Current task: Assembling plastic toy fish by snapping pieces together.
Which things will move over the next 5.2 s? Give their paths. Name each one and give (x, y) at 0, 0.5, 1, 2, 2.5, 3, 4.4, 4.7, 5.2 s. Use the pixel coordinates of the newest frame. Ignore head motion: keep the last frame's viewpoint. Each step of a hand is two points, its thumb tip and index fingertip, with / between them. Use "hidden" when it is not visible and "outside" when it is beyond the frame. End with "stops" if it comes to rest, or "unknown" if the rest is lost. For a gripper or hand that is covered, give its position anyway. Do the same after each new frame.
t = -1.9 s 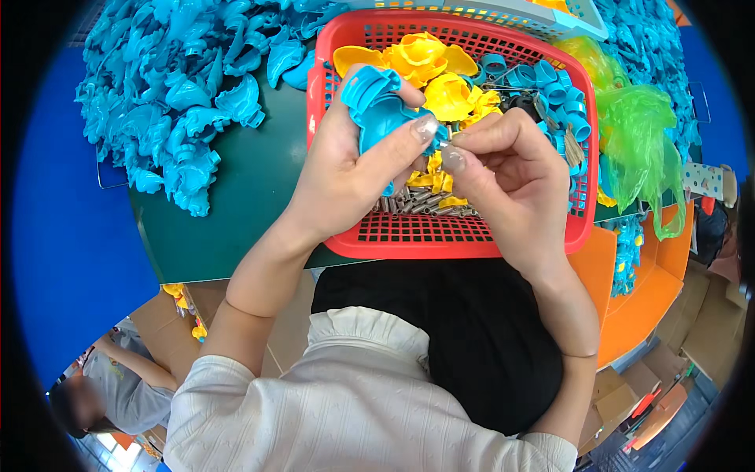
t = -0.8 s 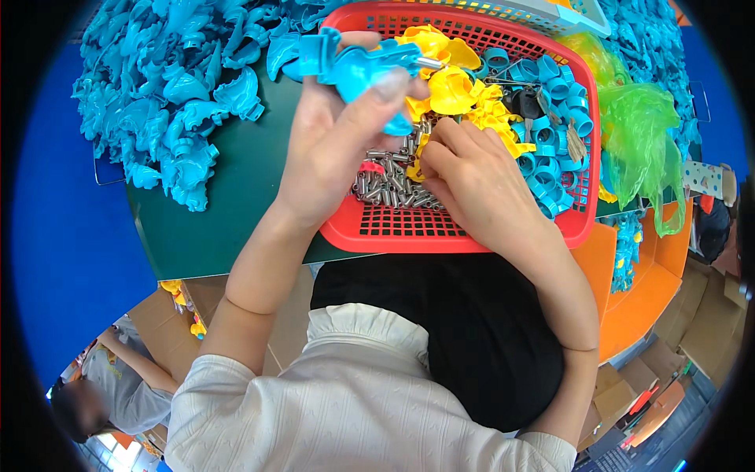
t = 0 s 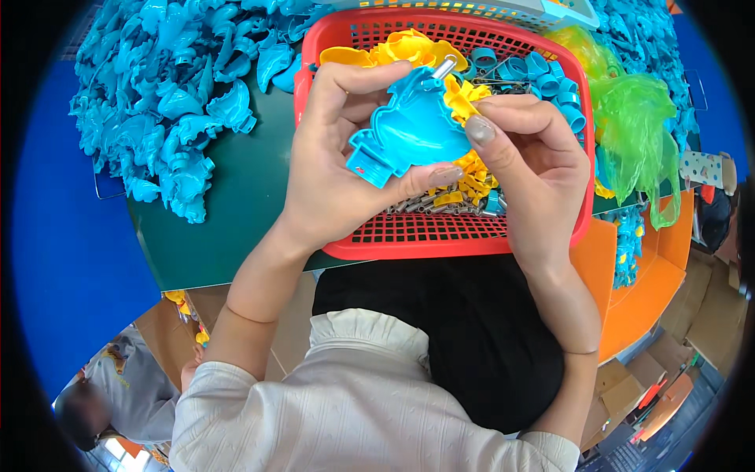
blue plastic body half: (413, 127) (409, 134) (401, 109) (370, 72) (416, 127) (426, 135) (417, 136) (425, 137) (424, 139)
small metal pin: (444, 68) (436, 76) (460, 69) (431, 39) (472, 112) (482, 124) hidden hidden hidden
yellow spiked fin strip: (460, 101) (446, 103) (454, 110) (421, 82) (458, 150) (464, 160) (454, 170) stops
yellow curved belly piece: hidden hidden hidden hidden (484, 74) (507, 73) (429, 95) (435, 97) (435, 105)
left hand: (448, 180)/(405, 66) (446, 181)/(405, 86) (434, 146)/(405, 49) (379, 93)/(362, 37) (436, 173)/(408, 100) (440, 180)/(422, 106) (408, 152)/(411, 91) (416, 153)/(416, 93) (424, 165)/(412, 90)
right hand: (477, 131)/(486, 114) (452, 131)/(463, 123) (476, 123)/(462, 112) (455, 80)/(454, 63) (504, 64)/(498, 41) (516, 72)/(525, 42) (466, 107)/(481, 94) (471, 110)/(480, 97) (474, 121)/(480, 106)

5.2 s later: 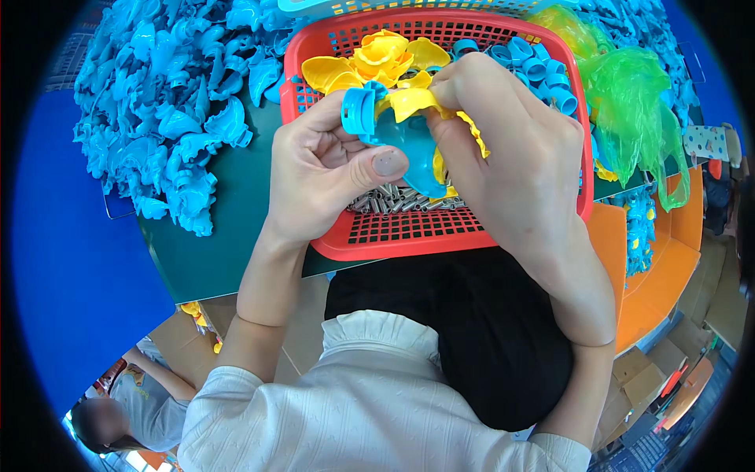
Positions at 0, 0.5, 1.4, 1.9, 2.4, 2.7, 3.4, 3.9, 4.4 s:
blue plastic body half: (403, 136) (392, 125) (443, 150) (428, 132) (427, 123) (420, 120) (397, 106) (418, 104) (434, 113)
small metal pin: hidden hidden hidden (390, 85) (382, 85) (377, 80) (351, 66) (379, 82) hidden
yellow spiked fin strip: (439, 165) (427, 151) (442, 107) (434, 95) (426, 88) (418, 80) (391, 61) (418, 73) (438, 72)
yellow curved belly piece: (413, 101) (394, 88) (398, 143) (378, 131) (379, 130) (377, 128) (352, 119) (387, 129) (414, 147)
matching blue plastic body half: hidden hidden hidden hidden outside (635, 18) (434, 126) (464, 87) (463, 107)
left hand: (404, 161)/(389, 90) (385, 146)/(378, 85) (425, 203)/(424, 88) (402, 172)/(381, 62) (409, 174)/(380, 62) (408, 164)/(376, 58) (366, 140)/(353, 44) (416, 171)/(362, 54) (430, 174)/(408, 89)
right hand: (454, 112)/(454, 96) (443, 118)/(432, 85) (480, 120)/(465, 92) (573, 4)/outside (607, 6)/(611, 8) (655, 49)/(647, 41) (468, 158)/(454, 78) (486, 115)/(484, 38) (472, 149)/(474, 64)

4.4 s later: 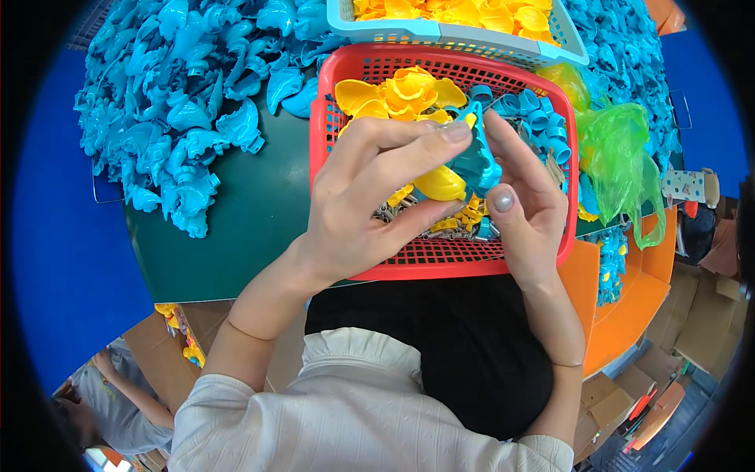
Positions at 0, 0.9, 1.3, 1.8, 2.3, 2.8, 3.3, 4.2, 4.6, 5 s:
blue plastic body half: (460, 156) (447, 158) (449, 164) (453, 184) (461, 186) (444, 188) (446, 179) (417, 151) (404, 145) (359, 119)
small metal pin: hidden hidden hidden (433, 181) (441, 178) (457, 171) hidden hidden hidden hidden
yellow spiked fin strip: (470, 120) (467, 140) (471, 146) (469, 162) (480, 177) hidden hidden (364, 133) hidden hidden
yellow curved belly piece: (439, 183) hidden hidden hidden hidden (424, 192) (423, 189) (423, 184) (390, 166) (355, 147)
matching blue plastic body half: (484, 153) (480, 149) (481, 147) (460, 154) (469, 161) (461, 191) (447, 202) (415, 154) (396, 133) (338, 116)
left hand: (444, 207)/(453, 136) (437, 202)/(475, 172) (456, 224)/(469, 164) (453, 232)/(454, 144) (449, 213)/(451, 139) (442, 210)/(450, 152) (441, 230)/(445, 136) (390, 130)/(400, 115) (361, 102)/(394, 107) (308, 95)/(356, 86)
right hand: (489, 192)/(496, 115) (479, 208)/(485, 130) (482, 212)/(487, 126) (477, 184)/(492, 140) (467, 198)/(498, 138) (454, 199)/(461, 163) (461, 232)/(485, 154) (471, 185)/(479, 131) (472, 165)/(474, 155) (486, 131)/(491, 126)

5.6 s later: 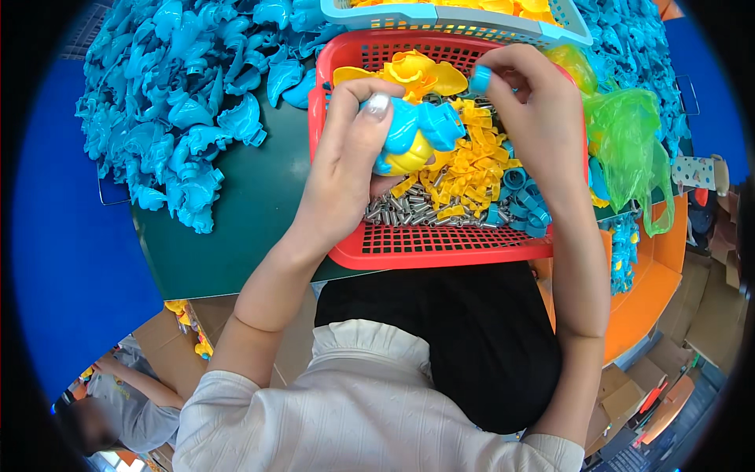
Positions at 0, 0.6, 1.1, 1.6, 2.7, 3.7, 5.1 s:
blue plastic body half: (413, 130) (406, 133) (416, 145) (401, 127) (690, 249) hidden hidden
yellow curved belly piece: (409, 156) (409, 155) (418, 175) (404, 152) hidden hidden hidden
matching blue plastic body half: (403, 125) (402, 125) (416, 143) (400, 121) (690, 249) hidden hidden
blue plastic ring cap: (480, 80) (469, 129) (467, 147) hidden hidden hidden hidden
blue plastic body half: (243, 122) (243, 122) (243, 122) (243, 122) (240, 122) (395, 80) (395, 80)
left hand: (372, 96)/(394, 95) (380, 99)/(393, 97) (405, 121)/(408, 110) (374, 91)/(398, 92) (213, 111)/(197, 111) (425, 134)/(389, 44) (385, 95)/(368, 45)
right hand: (485, 84)/(485, 72) (485, 150)/(464, 95) (465, 175)/(463, 108) (431, 175)/(441, 72) (703, 254)/(702, 245) (432, 192)/(429, 177) (409, 212)/(413, 198)

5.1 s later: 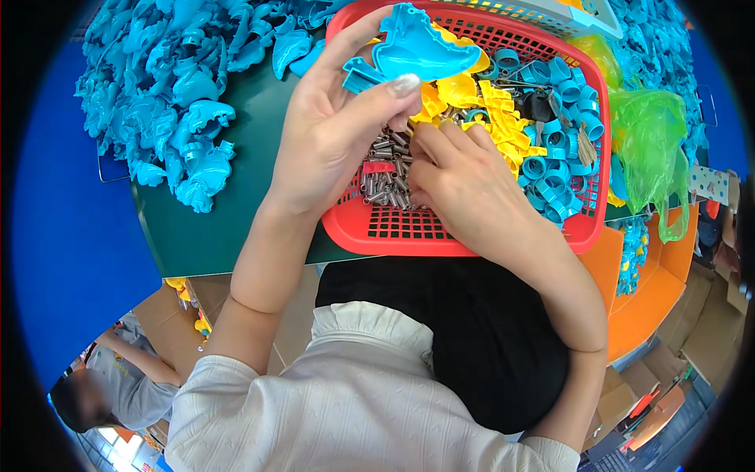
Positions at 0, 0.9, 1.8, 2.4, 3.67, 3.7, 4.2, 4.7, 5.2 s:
blue plastic body half: (415, 52) (450, 142) (425, 124) (396, 121) (434, 112) (433, 112) (440, 126) (445, 130) (432, 138)
small metal pin: hidden (509, 146) (485, 128) (463, 144) (472, 57) (470, 57) (472, 70) (476, 73) (488, 88)
yellow spiked fin strip: hidden hidden hidden hidden (516, 132) (517, 129) (483, 100) (483, 103) (482, 125)
left hand: (405, 65)/(388, 13) (457, 166)/(472, 105) (448, 118)/(457, 98) (449, 130)/(451, 106) (471, 160)/(433, 44) (472, 163)/(435, 44) (469, 175)/(448, 72) (475, 177)/(448, 74) (467, 203)/(458, 79)
right hand: (422, 195)/(427, 180) (516, 154)/(518, 151) (485, 138)/(480, 142) (466, 165)/(477, 162) (517, 155)/(513, 107) (517, 156)/(513, 106) (499, 129)/(507, 112) (490, 132)/(499, 121) (490, 142)/(490, 140)

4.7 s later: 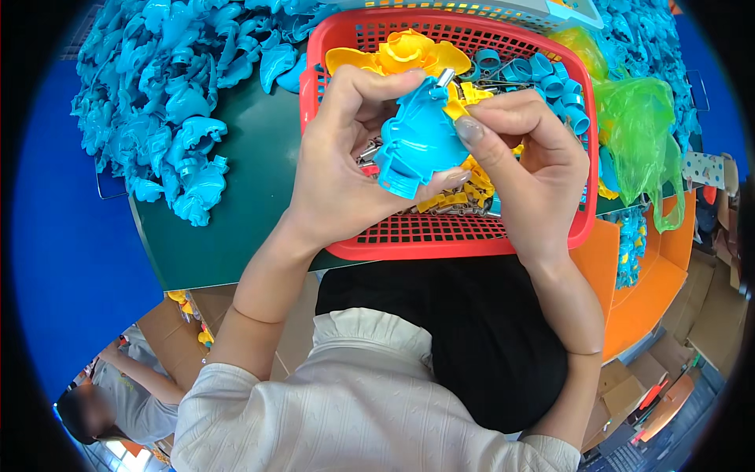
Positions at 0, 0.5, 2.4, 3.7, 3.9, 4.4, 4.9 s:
blue plastic body half: (420, 136) (408, 144) (346, 56) (423, 128) (426, 144) (428, 135) (424, 132)
small metal pin: (445, 78) (457, 91) (388, 7) (485, 106) hidden hidden hidden
yellow spiked fin strip: (455, 106) (454, 128) (385, 49) (468, 147) (468, 165) (463, 162) (459, 159)
yellow curved belly piece: hidden hidden hidden (526, 84) (445, 101) (434, 96) (442, 88)
left hand: (452, 179)/(418, 81) (445, 204)/(427, 85) (329, 69)/(344, 29) (436, 176)/(413, 87) (434, 180)/(412, 89) (421, 150)/(419, 88) (420, 139)/(418, 98)
right hand: (465, 134)/(472, 122) (462, 143)/(465, 142) (513, 97)/(519, 93) (532, 85)/(534, 56) (492, 102)/(492, 75) (479, 102)/(486, 89) (473, 99)/(479, 84)

